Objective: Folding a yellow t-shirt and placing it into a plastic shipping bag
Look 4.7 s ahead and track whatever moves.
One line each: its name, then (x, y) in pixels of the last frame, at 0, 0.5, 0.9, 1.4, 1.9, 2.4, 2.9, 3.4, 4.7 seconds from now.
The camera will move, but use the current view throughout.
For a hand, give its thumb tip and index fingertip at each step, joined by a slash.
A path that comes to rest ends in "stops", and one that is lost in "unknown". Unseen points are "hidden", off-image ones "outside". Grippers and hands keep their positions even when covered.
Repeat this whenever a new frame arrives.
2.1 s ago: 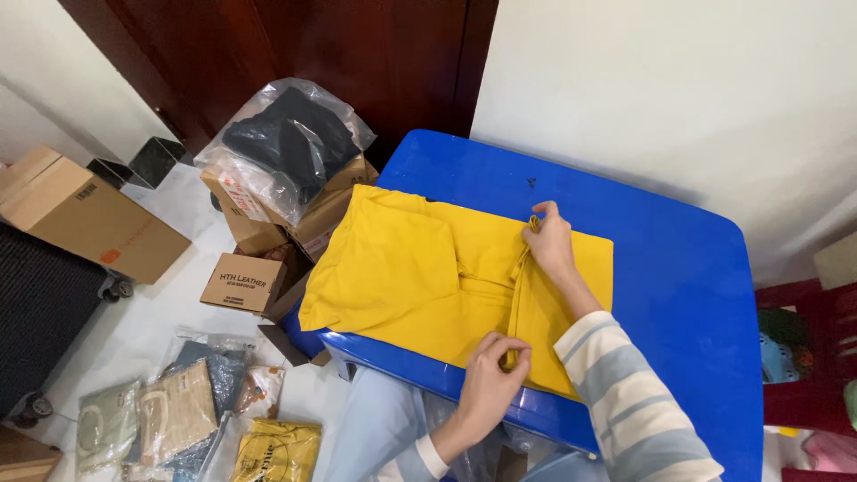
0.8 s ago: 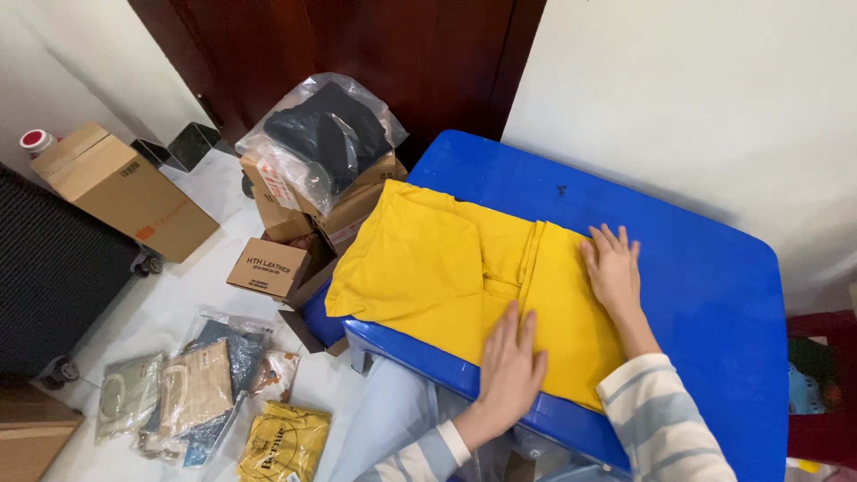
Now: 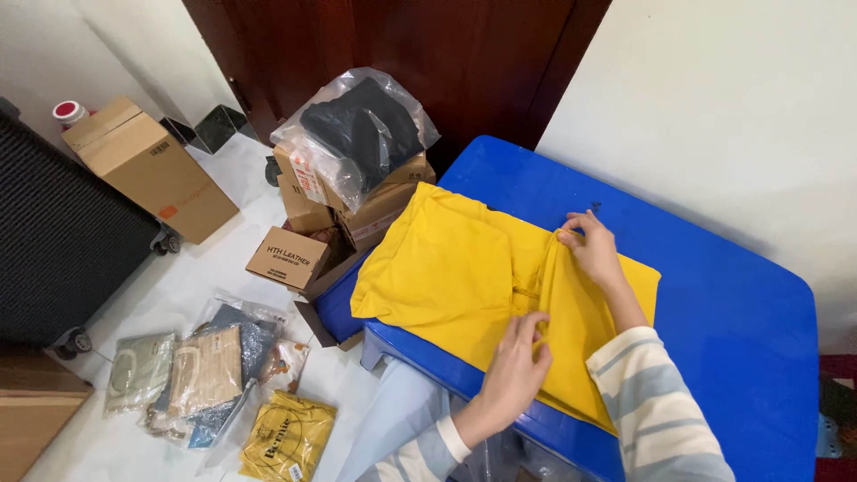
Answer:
yellow printed t-shirt: (502, 297) (505, 298) (505, 298) (514, 299) (514, 300) (506, 294) (533, 299) (573, 318) (585, 332)
left hand: (542, 350)/(546, 318) (582, 373)/(582, 346) (580, 387)/(589, 351) (391, 276)/(374, 271) (397, 269)/(389, 248) (392, 293)/(372, 259) (466, 330)/(470, 301) (620, 427)/(645, 429) (568, 348)/(559, 304)
right hand: (561, 234)/(564, 232) (610, 263)/(622, 243) (614, 279)/(640, 257) (456, 277)/(465, 244) (445, 248)/(445, 233) (433, 190)/(429, 179) (507, 180)/(506, 168) (632, 272)/(637, 256) (681, 286)/(673, 281)

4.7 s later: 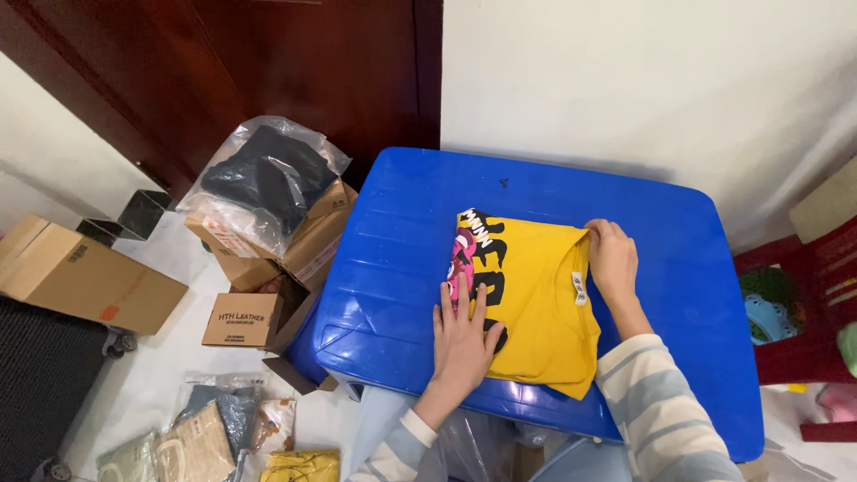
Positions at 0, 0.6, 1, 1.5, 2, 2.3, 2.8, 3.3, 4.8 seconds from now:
yellow printed t-shirt: (526, 300) (523, 301) (559, 337) (561, 335) (560, 333) (556, 334) (561, 334) (561, 335) (554, 338)
left hand: (502, 321)/(484, 284) (471, 300)/(444, 265) (574, 439)/(565, 380) (488, 338)/(476, 320) (556, 312)/(551, 288) (614, 294)/(596, 279) (636, 264)/(623, 263) (640, 268)/(625, 273) (509, 282)/(508, 277)
right hand: (595, 232)/(588, 229) (563, 366)/(589, 342) (642, 301)/(659, 277) (635, 312)/(651, 309) (657, 303)/(661, 297) (670, 312)/(667, 298) (628, 306)/(633, 300) (658, 301)/(654, 301) (620, 310)/(630, 296)

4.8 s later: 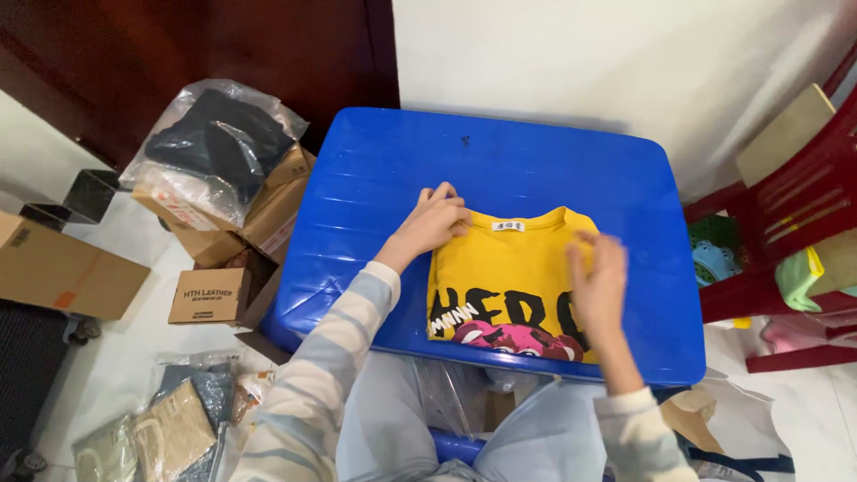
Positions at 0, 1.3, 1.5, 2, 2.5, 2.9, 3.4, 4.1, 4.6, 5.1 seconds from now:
left hand: (465, 233)/(465, 228) (428, 333)/(426, 345) (434, 312)/(423, 322) (432, 298)/(422, 289) (599, 277)/(592, 251) (602, 280)/(598, 251) (491, 288)/(483, 253) (470, 269)/(461, 238) (471, 238)/(492, 248) (490, 239)/(502, 248)
right hand: (566, 249)/(574, 236) (443, 203)/(448, 206) (433, 212)/(451, 207) (555, 228)/(560, 213) (598, 327)/(601, 333) (589, 361)/(591, 365) (528, 308)/(533, 282) (617, 285)/(602, 268) (572, 226)/(544, 231) (536, 240)/(501, 251)

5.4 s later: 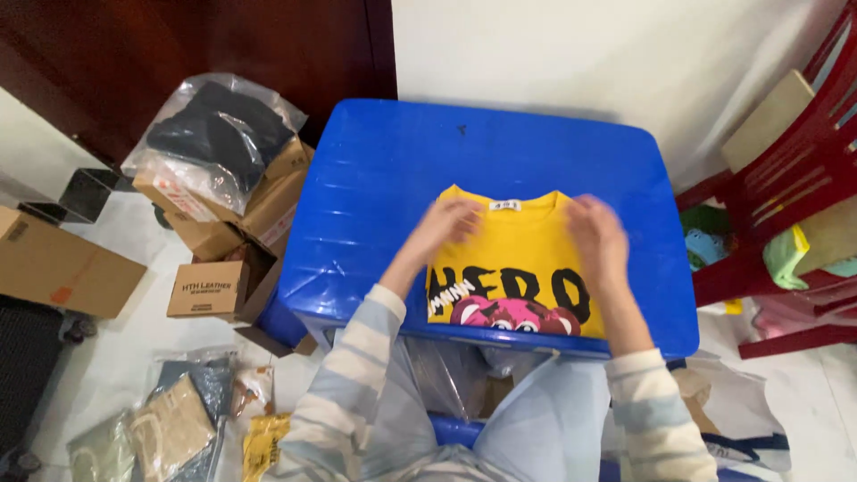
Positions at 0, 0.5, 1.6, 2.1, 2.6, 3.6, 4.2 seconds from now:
clear plastic bag: hidden hidden (450, 366) (415, 402) (398, 275) (370, 255) (365, 270)
left hand: (473, 206)/(482, 205) (445, 288)/(456, 290) (446, 375)/(448, 399) (398, 403)/(401, 400) (325, 314)/(324, 304) (371, 304)/(373, 286) (357, 348)/(370, 309)
right hand: (599, 208)/(587, 196) (570, 284)/(551, 261) (484, 408)/(473, 390) (494, 462)/(470, 459) (493, 352)/(484, 346) (465, 407)/(458, 404) (459, 399)/(456, 394)

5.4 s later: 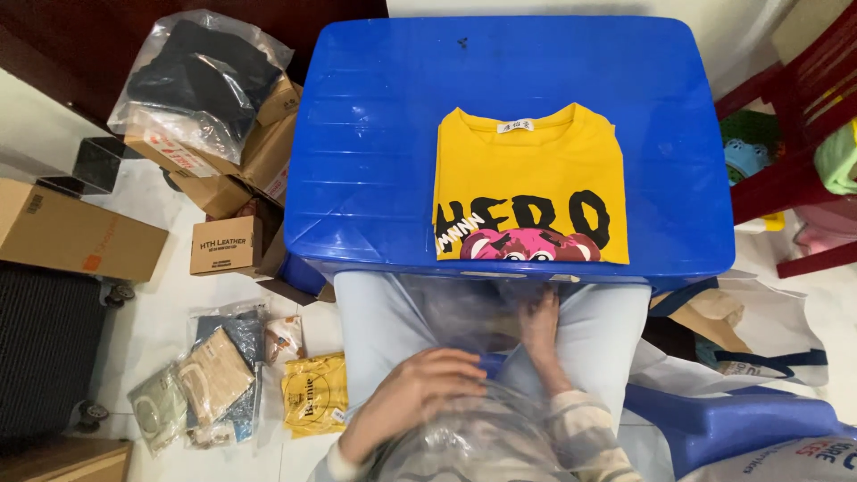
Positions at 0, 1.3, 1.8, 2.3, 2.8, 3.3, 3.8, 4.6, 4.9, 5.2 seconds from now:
clear plastic bag: (469, 435) (444, 370) (544, 316) (493, 263) (307, 236) (327, 239) (324, 238) (322, 222) (329, 212) (325, 199)
left hand: (457, 388)/(481, 389) (455, 316)/(445, 313) (434, 278)/(435, 259) (420, 155)/(420, 145) (455, 174)/(450, 145) (441, 173)/(438, 174) (412, 243)/(405, 194) (416, 227)/(411, 195) (420, 225)/(409, 196) (404, 214)/(404, 175)
right hand: (520, 301)/(531, 291) (436, 421)/(424, 410) (784, 312)/(792, 322) (728, 305)/(737, 300) (438, 335)/(450, 336) (426, 347)/(440, 347) (415, 329)/(420, 337) (452, 231)/(431, 211) (451, 233)/(433, 212) (460, 175)/(451, 157)

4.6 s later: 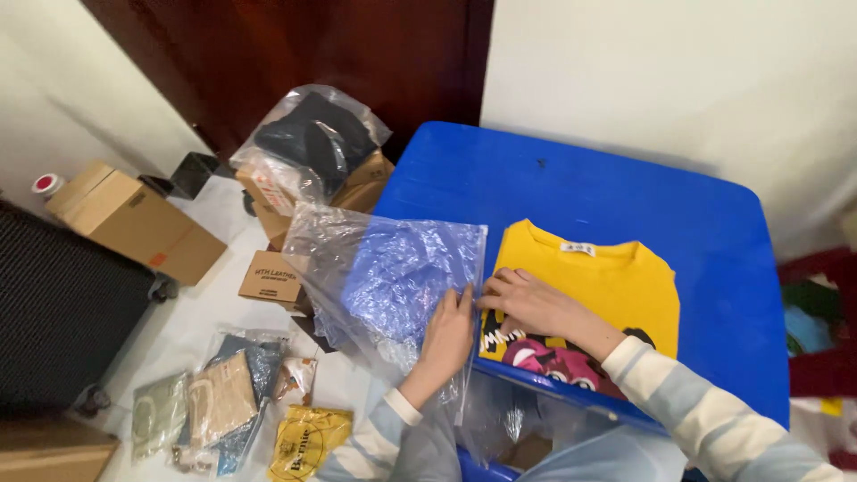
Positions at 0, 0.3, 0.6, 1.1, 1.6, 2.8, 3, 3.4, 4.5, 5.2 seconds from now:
yellow printed t-shirt: (581, 311) (581, 311) (581, 311) (579, 319) (640, 348) (624, 305) (625, 303) (622, 288) (625, 331) (705, 364)
clear plastic bag: (388, 297) (398, 290) (396, 276) (407, 245) (475, 224) (482, 232) (482, 232) (482, 232) (482, 232) (481, 225)
left hand: (466, 319)/(469, 287) (470, 318)/(467, 288) (457, 303)/(466, 268) (489, 272)/(496, 245) (538, 292)/(553, 278) (616, 331)/(612, 310) (624, 331)/(619, 306) (617, 330)/(585, 303) (575, 317)/(577, 297) (509, 309)/(512, 304)
right hand: (501, 333)/(485, 309) (498, 335)/(485, 309) (521, 284)/(515, 265) (620, 287)/(635, 261) (708, 350)/(715, 351) (682, 356)/(648, 310) (669, 338)/(642, 316) (641, 295)/(604, 271) (619, 355)/(600, 308) (685, 379)/(694, 336)

